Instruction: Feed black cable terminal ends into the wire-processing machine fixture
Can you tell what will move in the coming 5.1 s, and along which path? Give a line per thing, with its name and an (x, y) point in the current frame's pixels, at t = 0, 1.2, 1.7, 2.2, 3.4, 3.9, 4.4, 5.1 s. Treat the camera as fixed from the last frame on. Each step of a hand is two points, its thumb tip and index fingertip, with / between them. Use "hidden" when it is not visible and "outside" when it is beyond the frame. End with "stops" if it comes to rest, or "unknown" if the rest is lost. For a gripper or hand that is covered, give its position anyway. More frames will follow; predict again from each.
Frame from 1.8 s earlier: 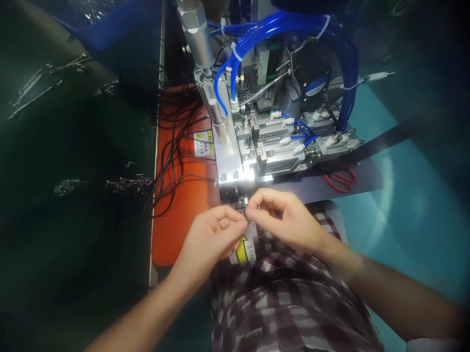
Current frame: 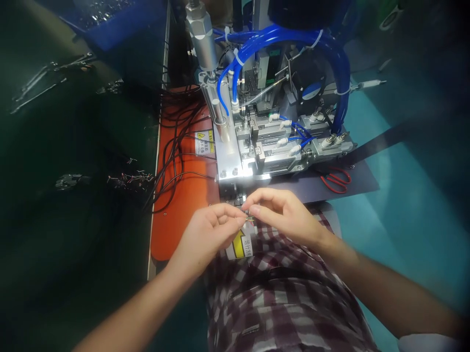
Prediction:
black cable with stripped wire ends: (245, 213) (243, 213) (240, 207) (239, 208) (244, 214) (242, 213) (243, 214) (244, 198)
left hand: (245, 219)/(244, 225) (245, 215)/(239, 220) (239, 205)/(233, 221) (238, 207)/(235, 217) (241, 213)/(236, 227) (243, 214)/(238, 226) (246, 216)/(239, 227) (231, 207)/(242, 199)
right hand: (249, 210)/(245, 213) (244, 214)/(249, 220) (245, 207)/(246, 214) (240, 210)/(244, 214) (248, 207)/(251, 219) (243, 209)/(252, 219) (246, 213)/(256, 224) (249, 191)/(254, 203)

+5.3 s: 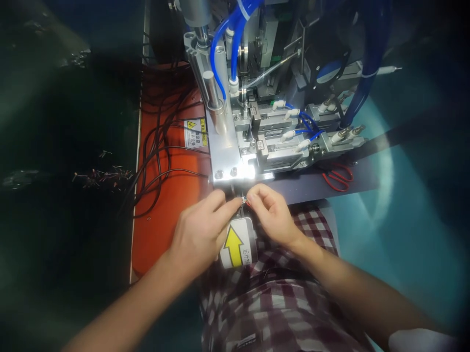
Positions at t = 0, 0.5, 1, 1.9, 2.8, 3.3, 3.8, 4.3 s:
right hand: (248, 193)/(253, 206) (249, 195)/(252, 205) (250, 199)/(249, 207) (248, 196)/(251, 206) (247, 195)/(250, 201) (248, 195)/(251, 204) (251, 200)/(254, 205) (251, 203)/(252, 207)

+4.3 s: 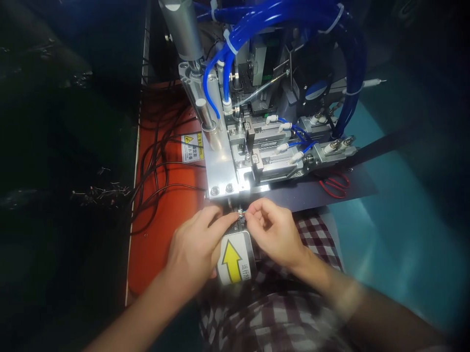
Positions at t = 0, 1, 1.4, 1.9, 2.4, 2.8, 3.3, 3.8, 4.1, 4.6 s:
left hand: (219, 229)/(233, 217) (220, 227)/(234, 216) (221, 227)/(234, 217) (219, 227)/(234, 216) (219, 226)/(234, 215) (221, 226)/(234, 217) (212, 221)/(226, 218) (213, 227)/(222, 223) stops
right hand: (249, 216)/(250, 221) (242, 210)/(244, 216) (245, 209)/(247, 215) (245, 209)/(249, 217) (246, 209)/(249, 217) (250, 201)/(254, 218) (247, 205)/(249, 218) (250, 201)/(249, 217) (248, 207)/(251, 219) (248, 210)/(247, 215)

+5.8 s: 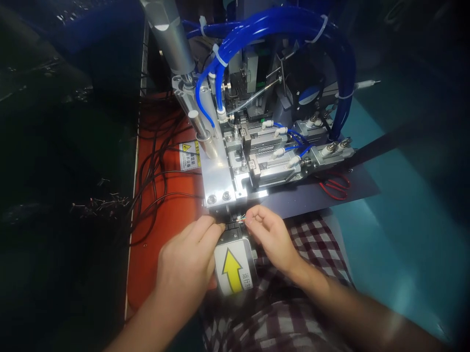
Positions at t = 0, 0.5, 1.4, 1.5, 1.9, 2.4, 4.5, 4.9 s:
black cable with stripped wire ends: (234, 221) (235, 221) (235, 214) (234, 211) (204, 223) (204, 220) (169, 209) (169, 209)
left hand: (210, 236)/(219, 233) (211, 236)/(220, 233) (214, 243)/(233, 223) (213, 242)/(233, 223) (183, 256)/(195, 246) (165, 271)/(191, 241) unknown
right hand: (246, 218)/(249, 227) (245, 212)/(248, 222) (244, 217)/(250, 225) (244, 218)/(250, 226) (243, 223)/(250, 228) (257, 217)/(255, 224) (282, 321)/(291, 331) unknown

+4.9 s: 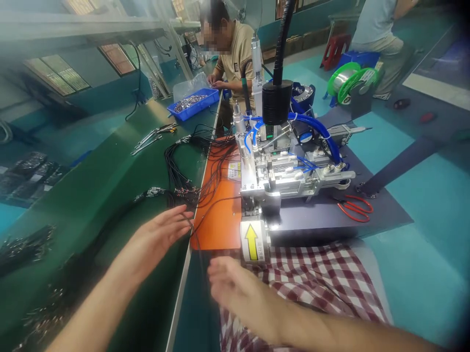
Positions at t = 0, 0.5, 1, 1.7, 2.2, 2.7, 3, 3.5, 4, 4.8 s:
black cable with stripped wire ends: (197, 244) (228, 256) (243, 239) (261, 220) (263, 219) (260, 216) (260, 216) (262, 217) (264, 218) (260, 213)
left hand: (181, 221)/(184, 208) (197, 251)/(201, 235) (223, 253)/(227, 252) (257, 226)/(258, 233) (262, 223)/(264, 227) (260, 221)/(255, 225) (261, 224)/(256, 228) (262, 219)/(265, 220) (261, 219)/(261, 221) (260, 216)/(257, 220)
right hand: (213, 292)/(211, 276) (247, 274)/(247, 294) (266, 229)/(266, 238) (265, 221)/(268, 226) (268, 219)/(271, 225) (268, 216)/(271, 221) (261, 215)/(267, 224) (262, 220)/(267, 229) (264, 221)/(269, 226) (262, 209)/(265, 214)

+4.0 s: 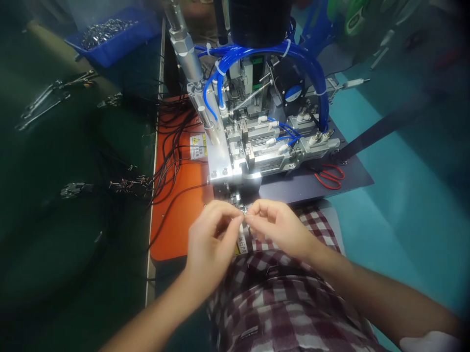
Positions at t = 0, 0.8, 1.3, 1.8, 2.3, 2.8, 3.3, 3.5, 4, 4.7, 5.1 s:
black cable with stripped wire ends: (244, 215) (238, 208) (238, 209) (239, 209) (239, 209) (238, 210) (237, 209) (238, 210) (237, 207) (240, 211) (239, 215)
left hand: (241, 218)/(241, 220) (239, 212)/(235, 216) (240, 216)/(238, 215) (239, 216)/(237, 216) (236, 214)/(236, 215) (238, 215)/(237, 215) (241, 217)/(235, 211) (237, 216)/(234, 220) (236, 212)/(235, 224) (240, 216)/(237, 224) (240, 222)/(239, 228)
right hand: (244, 219)/(252, 225) (240, 204)/(245, 209) (239, 208)/(244, 214) (242, 205)/(245, 211) (246, 212)/(243, 213) (242, 215)/(244, 218) (241, 212)/(246, 220) (240, 209)/(246, 218) (241, 207)/(239, 205) (250, 209)/(245, 209) (252, 213)/(249, 218)

